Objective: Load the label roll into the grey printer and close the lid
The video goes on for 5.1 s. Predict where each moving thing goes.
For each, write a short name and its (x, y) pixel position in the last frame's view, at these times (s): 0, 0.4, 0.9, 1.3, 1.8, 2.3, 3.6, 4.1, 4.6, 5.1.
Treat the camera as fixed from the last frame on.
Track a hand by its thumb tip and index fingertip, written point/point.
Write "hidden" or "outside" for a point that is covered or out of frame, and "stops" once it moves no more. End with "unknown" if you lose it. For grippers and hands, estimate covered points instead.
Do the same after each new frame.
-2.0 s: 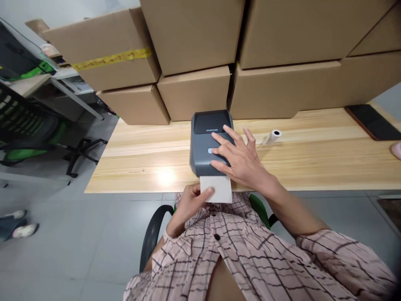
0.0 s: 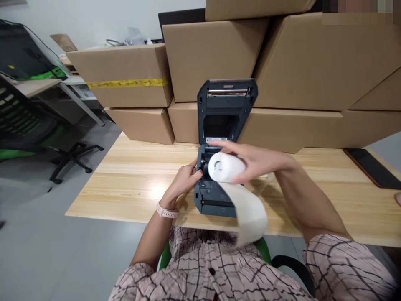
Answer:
grey label printer lid: (226, 110) (226, 110) (226, 110) (226, 110) (226, 110) (226, 110) (226, 110) (222, 171) (220, 173) (220, 179)
large white label roll: (226, 168) (273, 144) (256, 153) stops
small white paper roll with black core: (282, 171) (282, 171) (282, 171) (285, 178) (214, 174) (217, 174) stops
left hand: (200, 172)/(205, 167) (201, 171)/(206, 166) (202, 172)/(206, 164) (201, 171)/(206, 166) (201, 171)/(206, 163) (206, 170)/(204, 160) (211, 171)/(205, 160) (187, 169)/(185, 152) (211, 184)/(195, 161) (225, 236)/(220, 240)
right hand: (230, 181)/(209, 143) (268, 146)/(272, 120) (287, 150)/(279, 140) (281, 184)/(265, 172) (212, 175)/(205, 166) (221, 214)/(216, 199) (284, 113)/(287, 86) (251, 185)/(230, 173) (241, 196)/(224, 180) (228, 199)/(219, 186)

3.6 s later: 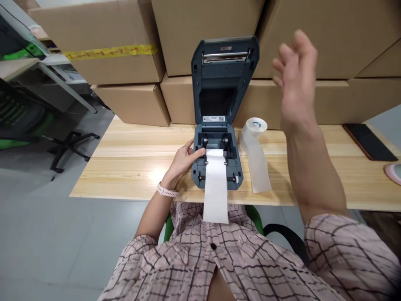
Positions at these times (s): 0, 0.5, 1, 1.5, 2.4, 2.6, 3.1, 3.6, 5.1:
grey label printer lid: (221, 80) (219, 148) (217, 152) (217, 157) (225, 94) (221, 82) stops
large white label roll: (254, 130) (254, 130) (254, 130) (254, 130) (254, 130) (254, 130) (254, 130) (254, 130) (257, 118)
small white paper roll with black core: (215, 154) (215, 154) (215, 154) (215, 154) (215, 154) (215, 154) (210, 154) outside hidden
left hand: (208, 150)/(202, 141) (183, 147)/(180, 131) (208, 162)/(191, 141) (221, 208)/(217, 212) (198, 145)/(192, 132) (208, 149)/(198, 130) (199, 152)/(199, 135) (200, 151)/(198, 135) (199, 153)/(203, 137)
right hand: (287, 77)/(294, 43) (247, 157)/(227, 149) (238, 172)/(221, 157) (225, 174)/(216, 164) (246, 132)/(260, 91) (238, 108)/(241, 81) (210, 156)/(203, 153) outside/(362, 168) (253, 129)/(240, 109)

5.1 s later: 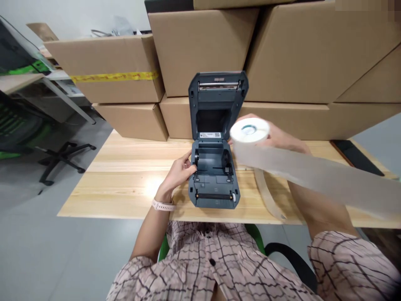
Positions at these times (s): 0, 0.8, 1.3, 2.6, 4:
grey label printer lid: (216, 105) (216, 105) (216, 105) (222, 118) (213, 172)
large white label roll: (249, 139) (209, 162) (212, 161) stops
left hand: (196, 168)/(200, 152) (195, 169)/(198, 151) (196, 168)/(200, 155) (187, 186)/(174, 164) (190, 206)/(190, 212)
right hand: (246, 149)/(234, 129) (201, 172)/(201, 158) (205, 223)/(198, 188) (270, 117)/(234, 107) (218, 198)/(215, 183)

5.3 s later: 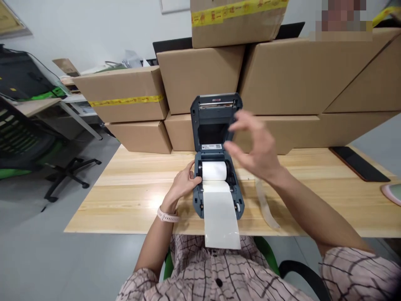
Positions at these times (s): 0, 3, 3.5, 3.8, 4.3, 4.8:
grey label printer lid: (215, 121) (215, 121) (215, 121) (216, 146) (216, 177) (217, 178)
right hand: (222, 143)/(226, 112) (216, 210)/(208, 204) (237, 197)/(224, 180) unknown

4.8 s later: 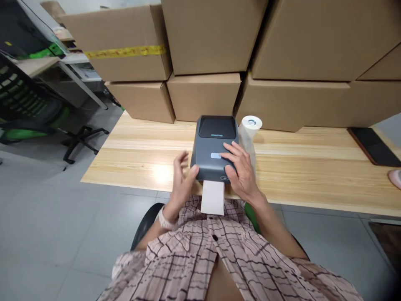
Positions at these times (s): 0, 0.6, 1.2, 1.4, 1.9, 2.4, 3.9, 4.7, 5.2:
grey label printer lid: (216, 147) (216, 148) (222, 86) (221, 81) stops
large white label roll: (250, 127) (250, 127) (250, 127) (250, 127) (250, 127) (250, 127) (234, 122) (214, 144) (215, 140)
small white paper roll with black core: (214, 150) (214, 150) (214, 150) (214, 150) (213, 149) (320, 156) hidden (276, 139) (276, 139)
left hand: (197, 166)/(187, 154) (190, 175)/(193, 183) (208, 146)/(204, 130) (207, 146)/(202, 131) (203, 147)/(197, 127) stops
right hand: (227, 166)/(219, 155) (221, 171)/(218, 156) (247, 66)/(267, 20) (243, 74)/(253, 38) (213, 145)/(210, 148) (333, 156)/(315, 159) (230, 136)/(225, 113) (208, 153)/(205, 139) (212, 184)/(201, 167)

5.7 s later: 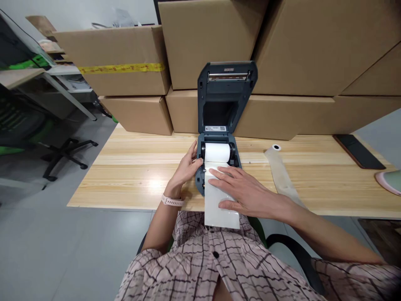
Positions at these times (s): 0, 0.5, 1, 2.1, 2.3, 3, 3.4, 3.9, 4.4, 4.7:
grey label printer lid: (224, 97) (224, 97) (222, 98) (219, 161) (220, 160) (220, 160) (227, 132) (223, 98) stops
large white label roll: (217, 152) (217, 152) (217, 152) (217, 152) (217, 152) (217, 152) (217, 152) (217, 152) (217, 153) (270, 137)
left hand: (204, 159)/(197, 139) (211, 166)/(192, 145) (218, 183)/(190, 156) (204, 179)/(192, 162) (213, 209)/(212, 211) (203, 188)/(194, 164) (193, 154)/(188, 132) (206, 158)/(199, 143) (200, 160)/(200, 144) (200, 160)/(202, 143)
right hand: (217, 208)/(207, 185) (223, 226)/(208, 184) (265, 30)/(237, 52) (243, 186)/(229, 174) (237, 192)/(224, 169) (249, 194)/(244, 164) (259, 156)/(260, 117) (238, 84)/(261, 42) (213, 164)/(196, 137) (272, 153)/(254, 107)

